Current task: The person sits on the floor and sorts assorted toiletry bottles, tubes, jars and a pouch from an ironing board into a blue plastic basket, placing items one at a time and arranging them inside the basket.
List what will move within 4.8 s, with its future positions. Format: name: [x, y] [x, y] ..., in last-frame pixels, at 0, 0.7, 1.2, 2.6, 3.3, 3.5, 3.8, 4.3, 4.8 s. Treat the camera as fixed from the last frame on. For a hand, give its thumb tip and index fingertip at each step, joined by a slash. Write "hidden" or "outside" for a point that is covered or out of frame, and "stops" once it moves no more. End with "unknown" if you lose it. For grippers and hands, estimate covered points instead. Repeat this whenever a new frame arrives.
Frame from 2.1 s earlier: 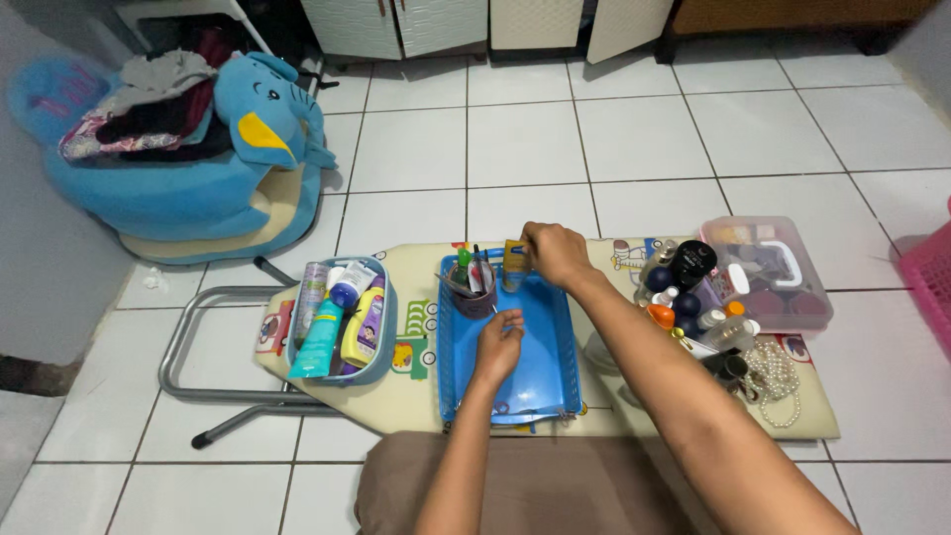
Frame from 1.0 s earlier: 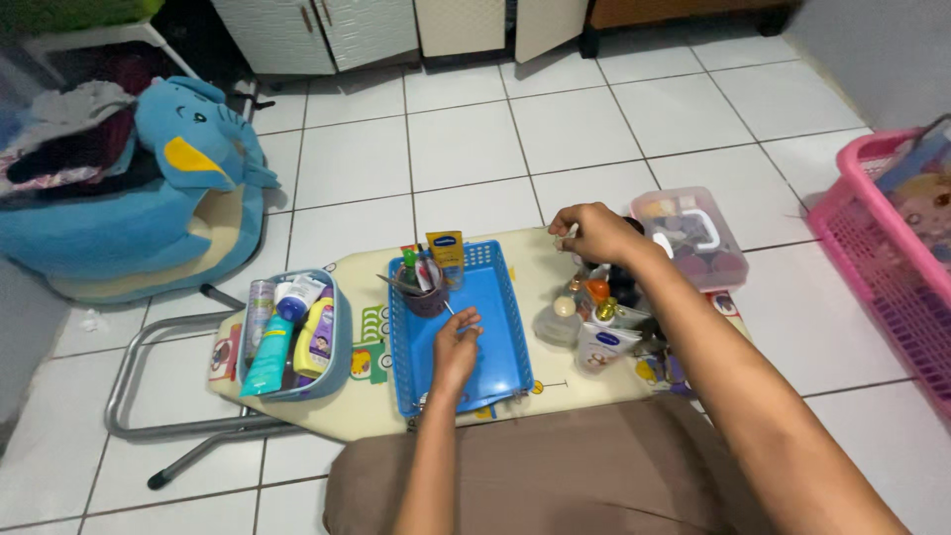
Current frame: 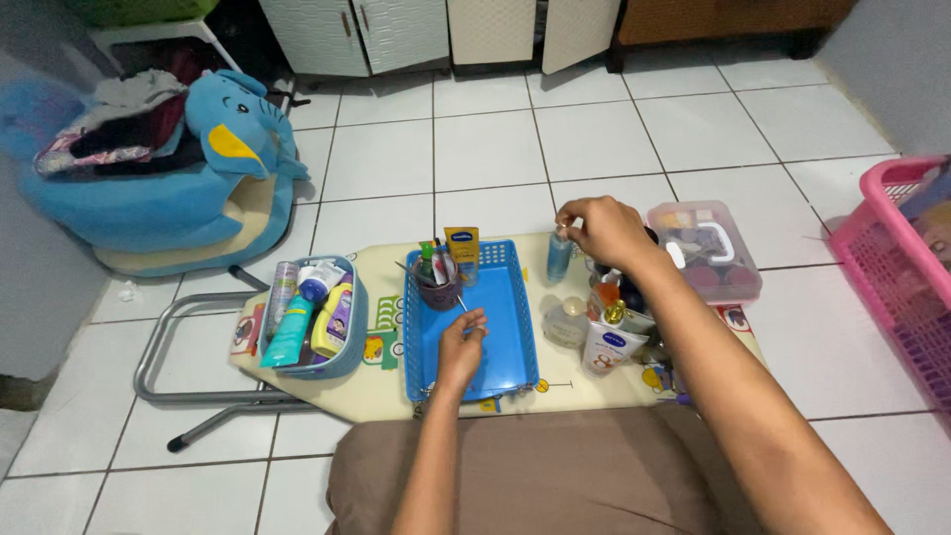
blue spray bottle with silver top: [559, 256] [490, 256] stops
frosted grey spray bottle: hidden hidden hidden [675, 278] [473, 266] [471, 271] [468, 273] stops
left hand: [481, 327]/[482, 311] [460, 331]/[461, 314] [461, 329]/[460, 312] [520, 323]/[520, 303] [425, 332]/[420, 313] [422, 334]/[417, 315] [425, 333]/[420, 314] [428, 332]/[423, 314] [432, 334]/[428, 316]
right hand: [564, 233]/[564, 224] [491, 237]/[488, 230] [498, 238]/[497, 220] [692, 266]/[695, 235] [479, 261]/[474, 235] [478, 258]/[470, 236] [474, 266]/[461, 243] [471, 267]/[456, 245] [475, 273]/[461, 239]

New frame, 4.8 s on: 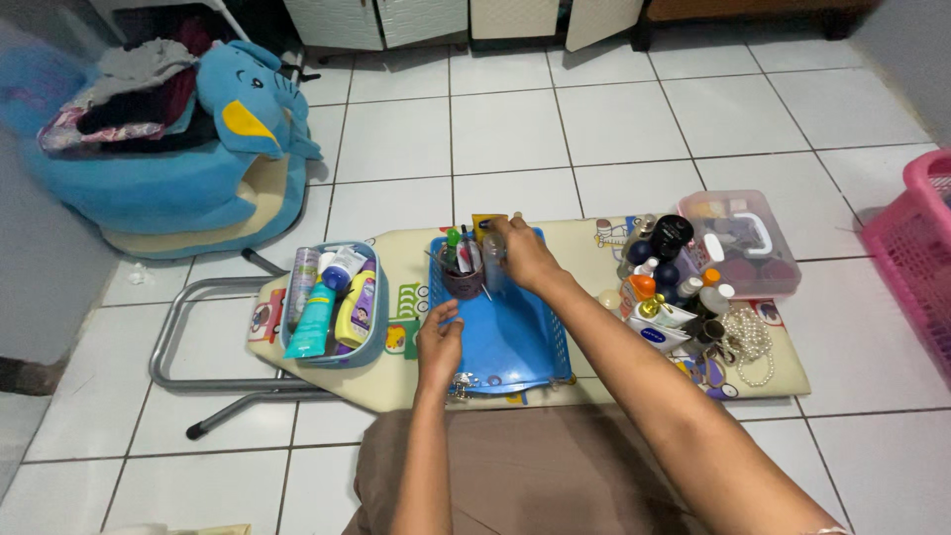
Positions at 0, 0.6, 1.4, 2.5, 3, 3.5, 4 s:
small bottle with gold cap: [651, 306] [651, 306] [652, 301] [528, 255] [513, 282] [449, 301] [444, 295]
left hand: [458, 320]/[454, 301] [520, 312]/[518, 293] [525, 313]/[523, 293] [473, 317]/[470, 298] [461, 323]/[457, 303] [441, 329]/[433, 308] [438, 332]/[432, 312]
right hand: [506, 259]/[493, 223] [688, 295]/[693, 287] [658, 297]/[666, 282] [532, 236]/[539, 232] [517, 263]/[525, 255] [456, 288]/[457, 282] [456, 286]/[448, 262]

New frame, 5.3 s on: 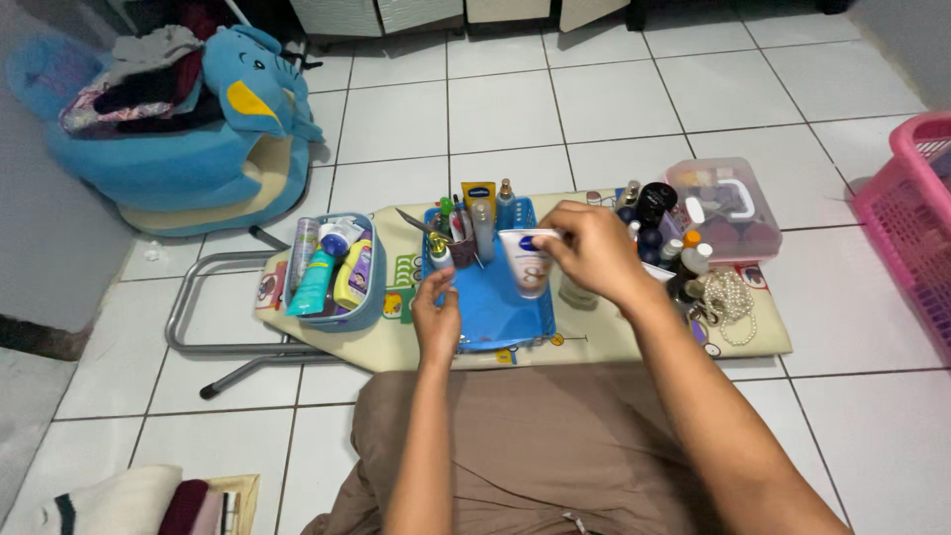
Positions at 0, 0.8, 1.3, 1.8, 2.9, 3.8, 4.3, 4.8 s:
large white Vaseline tube: [528, 260] [435, 274] stops
round clear bottle with cream cap: [578, 293] [578, 293] [573, 273] [578, 243] hidden [521, 210] stops
orange bottle: [619, 248] [619, 248] [619, 248] [619, 248] [619, 248] [609, 253] [540, 219] [497, 221]
left hand: [453, 292]/[450, 273] [451, 300]/[405, 261] [454, 302]/[414, 263] [450, 301]/[413, 269] [540, 248]/[506, 220] [500, 278]/[496, 249] [487, 275]/[486, 252] [505, 266]/[496, 243]
right hand: [537, 243]/[542, 235] [443, 253]/[444, 250] [568, 255]/[567, 230] [586, 219]/[588, 201] [505, 199]/[529, 186] [608, 240]/[620, 244] [548, 208]/[560, 196] [504, 217]/[510, 215]

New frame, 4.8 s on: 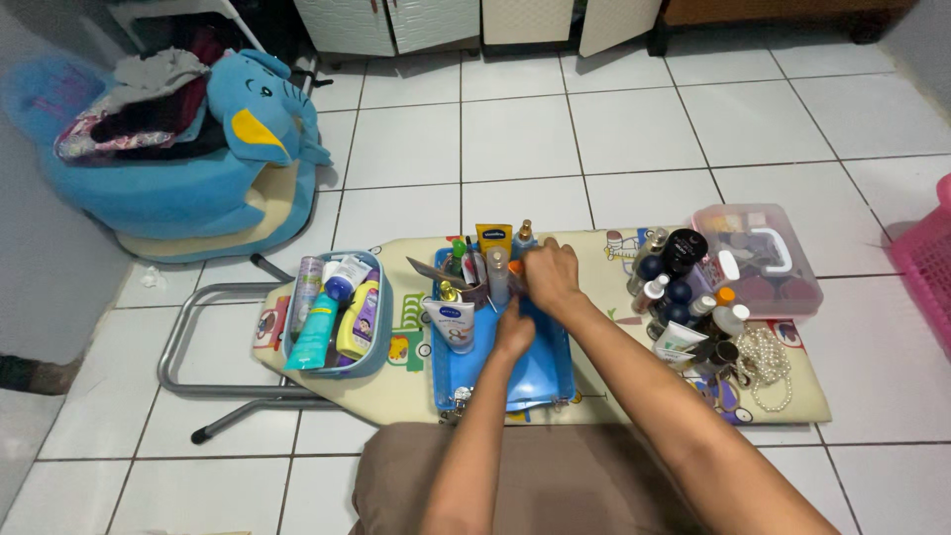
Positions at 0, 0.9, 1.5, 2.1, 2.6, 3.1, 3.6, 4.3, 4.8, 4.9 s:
small white tube with blue print: [654, 365] [654, 365] [667, 349] [592, 302] [533, 298] [541, 298] stops
white tube with green label: [678, 342] [678, 342] [678, 342] [678, 342] [678, 342] [673, 341] [669, 340] [574, 291] [518, 299] [515, 301]
left hand: [524, 319]/[514, 293] [523, 316]/[521, 296] [543, 329]/[541, 306] [525, 337]/[525, 318] [527, 328]/[526, 309] [532, 330]/[537, 312] [528, 341]/[532, 325] [512, 342]/[513, 328] [516, 341]/[505, 314] [518, 341]/[507, 314]
right hand: [527, 276]/[533, 273] [614, 290]/[611, 277] [699, 359]/[682, 348] [613, 297]/[616, 294] [546, 287]/[545, 287] [629, 314]/[630, 296] [681, 342]/[674, 326] [584, 271]/[586, 265] [527, 288]/[519, 281] [525, 291]/[519, 286]

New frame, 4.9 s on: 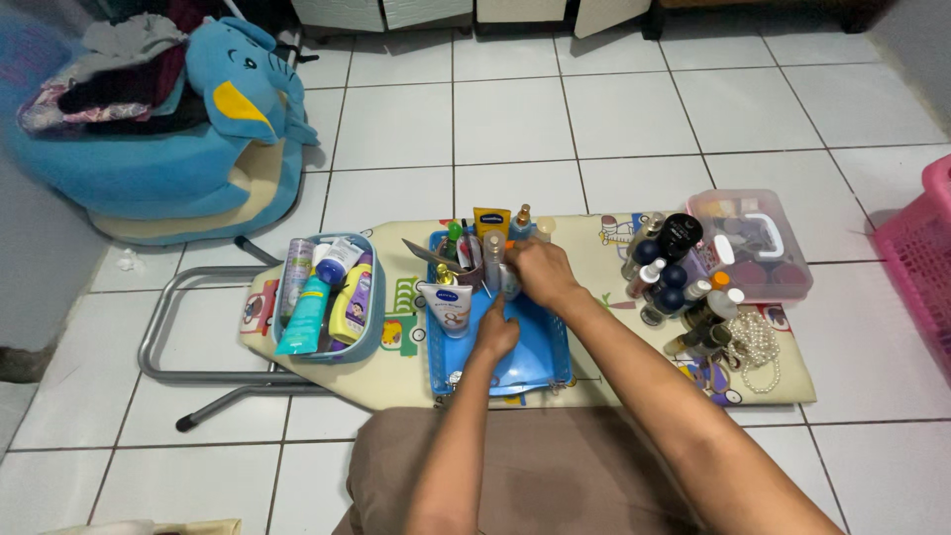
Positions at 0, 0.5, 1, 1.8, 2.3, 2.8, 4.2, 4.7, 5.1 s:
clear bottle of dark liquid with white cap: [721, 306] [721, 306] [724, 305] [730, 303] [608, 259] [482, 284] stops
left hand: [510, 320]/[499, 293] [515, 322]/[497, 294] [561, 316]/[547, 282] [624, 325]/[619, 292] [539, 318]/[515, 288] [504, 319]/[470, 297] [577, 307]/[537, 275] [640, 324]/[621, 288] [608, 325]/[593, 292]
right hand: [519, 269]/[513, 264] [539, 276]/[535, 265] [728, 263]/[722, 253] [736, 299]/[746, 281] [623, 249]/[628, 229] [498, 277]/[489, 269] [723, 247]/[728, 234] [674, 298]/[670, 293] [661, 308]/[653, 290]

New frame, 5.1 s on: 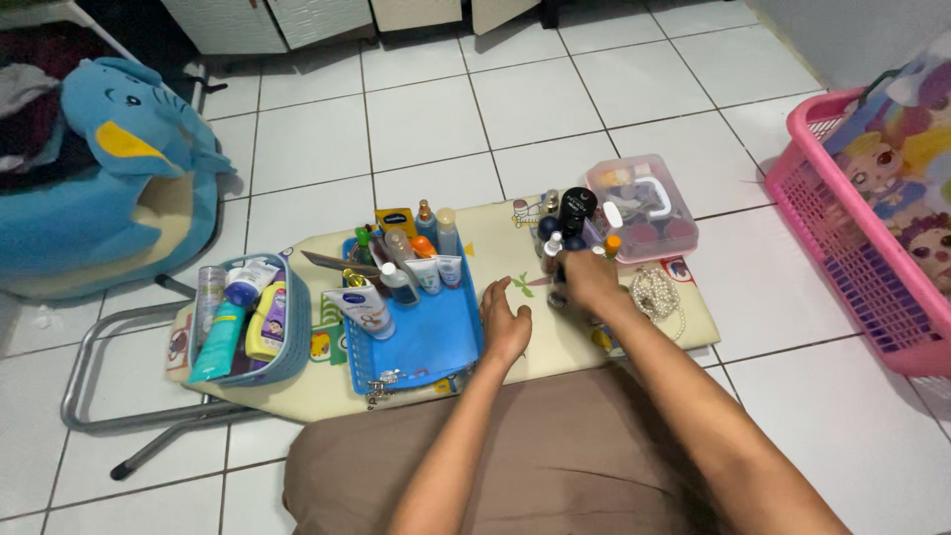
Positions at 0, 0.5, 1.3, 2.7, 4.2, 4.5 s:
dark navy roll-on deodorant: [560, 282] [472, 277] [449, 289] [449, 291] hidden hidden
small purple bottle with white pump top: [551, 253] [551, 253] [551, 253] [484, 257] [426, 300] [419, 295]
left hand: [523, 309]/[505, 279] [454, 325]/[446, 305] [459, 318]/[447, 294] [441, 328]/[409, 308] [449, 327]/[425, 303] [435, 334]/[411, 315]
right hand: [569, 284]/[560, 268] [473, 285]/[469, 259] [446, 303]/[446, 280] [497, 245]/[488, 233] [444, 310]/[441, 285] [439, 325]/[436, 301]

